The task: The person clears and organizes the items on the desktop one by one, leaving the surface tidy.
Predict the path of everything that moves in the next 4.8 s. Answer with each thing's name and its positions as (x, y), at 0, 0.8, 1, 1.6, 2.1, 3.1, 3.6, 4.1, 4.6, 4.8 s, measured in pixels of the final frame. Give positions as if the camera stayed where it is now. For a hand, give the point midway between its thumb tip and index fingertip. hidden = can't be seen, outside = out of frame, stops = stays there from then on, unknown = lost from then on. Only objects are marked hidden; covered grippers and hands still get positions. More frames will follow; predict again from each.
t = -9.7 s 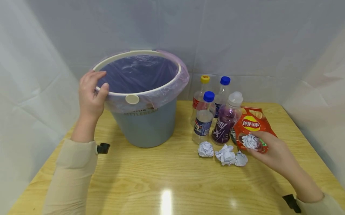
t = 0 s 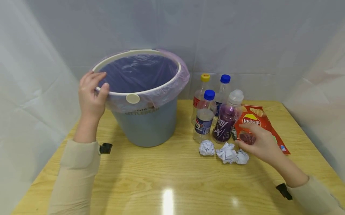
crumpled white paper ball: (243, 157) (243, 157) (243, 157) (243, 157) (243, 157) (242, 157) (243, 158) (244, 157) (247, 154) (249, 148)
right hand: (232, 134) (232, 143) (232, 144) (233, 150) (233, 152) (233, 156) (234, 156) (238, 156) (241, 153) (244, 148)

